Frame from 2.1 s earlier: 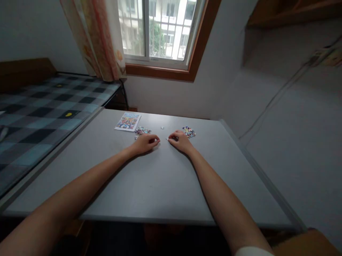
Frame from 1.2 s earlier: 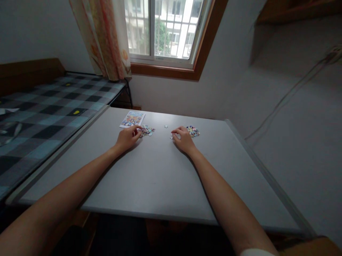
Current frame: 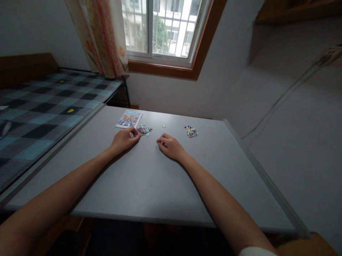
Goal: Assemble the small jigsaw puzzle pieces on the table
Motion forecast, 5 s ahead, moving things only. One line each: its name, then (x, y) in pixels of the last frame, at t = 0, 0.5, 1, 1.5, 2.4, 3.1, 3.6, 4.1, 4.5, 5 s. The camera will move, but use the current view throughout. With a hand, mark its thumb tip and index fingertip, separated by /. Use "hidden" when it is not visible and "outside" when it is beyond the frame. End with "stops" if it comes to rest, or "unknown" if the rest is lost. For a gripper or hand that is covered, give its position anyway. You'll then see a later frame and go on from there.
small blue-patterned jigsaw piece: (135, 134) (151, 137) (152, 138) (152, 138) (151, 138) (151, 138) (153, 140) (153, 140) (163, 133) (172, 134)
left hand: (140, 137)/(137, 136) (150, 137)/(146, 138) (152, 141)/(150, 137) (153, 142)/(150, 143) (151, 139)/(148, 142) (151, 138)/(148, 141) (153, 142)/(150, 145) (152, 143)/(151, 145) (151, 141)/(151, 143) (152, 152)/(157, 145)
right hand: (159, 143)/(156, 145) (152, 140)/(152, 139) (154, 138)/(155, 140) (153, 139)/(155, 141) (154, 140)/(155, 140) (154, 139)/(155, 140) (154, 139)/(155, 140) (154, 141)/(153, 138) (163, 133)/(164, 132) (174, 132)/(172, 132)

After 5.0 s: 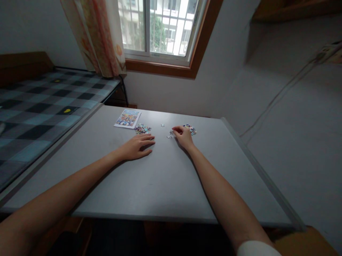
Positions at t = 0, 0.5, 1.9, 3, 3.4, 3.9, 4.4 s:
right hand: (173, 131)/(171, 131) (176, 133)/(170, 132) (174, 135)/(168, 137) (175, 134)/(169, 134) stops

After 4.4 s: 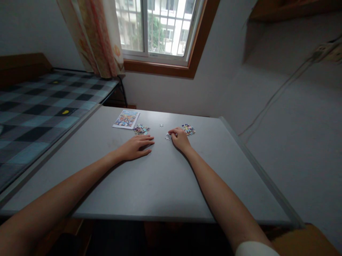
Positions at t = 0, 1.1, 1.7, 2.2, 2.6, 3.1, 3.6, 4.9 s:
left hand: (150, 151)/(155, 144) (150, 151)/(155, 144) (150, 151)/(155, 144) (151, 151)/(155, 144) (151, 151)/(155, 144) (144, 137)/(145, 134) (140, 136)/(140, 128) (139, 135)/(140, 131)
right hand: (173, 133)/(168, 134) (172, 133)/(167, 131) (172, 133)/(167, 132) (171, 135)/(166, 135) (171, 134)/(165, 135) (157, 144)/(152, 147) stops

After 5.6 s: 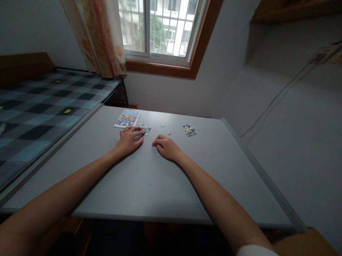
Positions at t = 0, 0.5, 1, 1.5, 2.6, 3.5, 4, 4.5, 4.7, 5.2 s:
small reddish jigsaw piece: hidden (144, 132) (153, 137) (156, 139) stops
left hand: (142, 138)/(144, 134) (142, 138)/(144, 133) (147, 143)/(152, 137) (149, 148)/(157, 143) (149, 149)/(158, 144) (150, 149)/(160, 140) (150, 149)/(156, 143) stops
right hand: (156, 145)/(152, 147) (157, 145)/(152, 147) (158, 141)/(153, 140) (157, 136)/(155, 135) (156, 139)/(155, 134) (158, 139)/(155, 131) (159, 138)/(158, 131) stops

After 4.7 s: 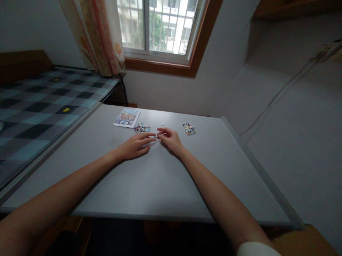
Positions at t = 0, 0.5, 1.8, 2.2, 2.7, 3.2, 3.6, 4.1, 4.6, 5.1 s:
left hand: (150, 147)/(158, 141) (149, 147)/(157, 143) (147, 141)/(146, 141) (147, 141)/(148, 140) (147, 140)/(148, 140) (148, 142)/(140, 148) (149, 142)/(141, 147) (149, 141)/(142, 147) (149, 141)/(141, 147) (147, 143)/(138, 148)
right hand: (158, 136)/(157, 131) (158, 136)/(157, 132) (152, 143)/(153, 137) (151, 142)/(153, 135) (155, 139)/(156, 131) (180, 129)/(174, 127) (178, 131)/(172, 132) (175, 131)/(170, 133) stops

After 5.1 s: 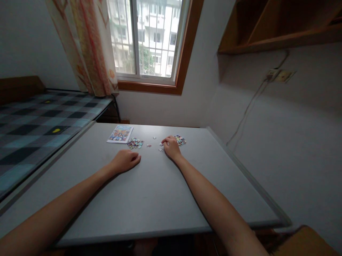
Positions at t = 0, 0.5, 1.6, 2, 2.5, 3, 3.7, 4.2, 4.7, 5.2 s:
left hand: (141, 157)/(132, 163) (135, 153)/(127, 160) (136, 155)/(129, 162) (135, 151)/(129, 157) (135, 152)/(129, 158) (138, 153)/(137, 153) (132, 147)/(129, 153) (133, 148)/(130, 154) (135, 148)/(133, 152) (141, 152)/(142, 152)
right hand: (165, 142)/(161, 144) (165, 140)/(161, 143) (166, 143)/(162, 145) (163, 145)/(159, 147) (164, 144)/(160, 147) (162, 142)/(162, 145) (147, 144)/(147, 144) (140, 145)/(142, 143) (139, 143)/(139, 142) (144, 147)/(146, 147)

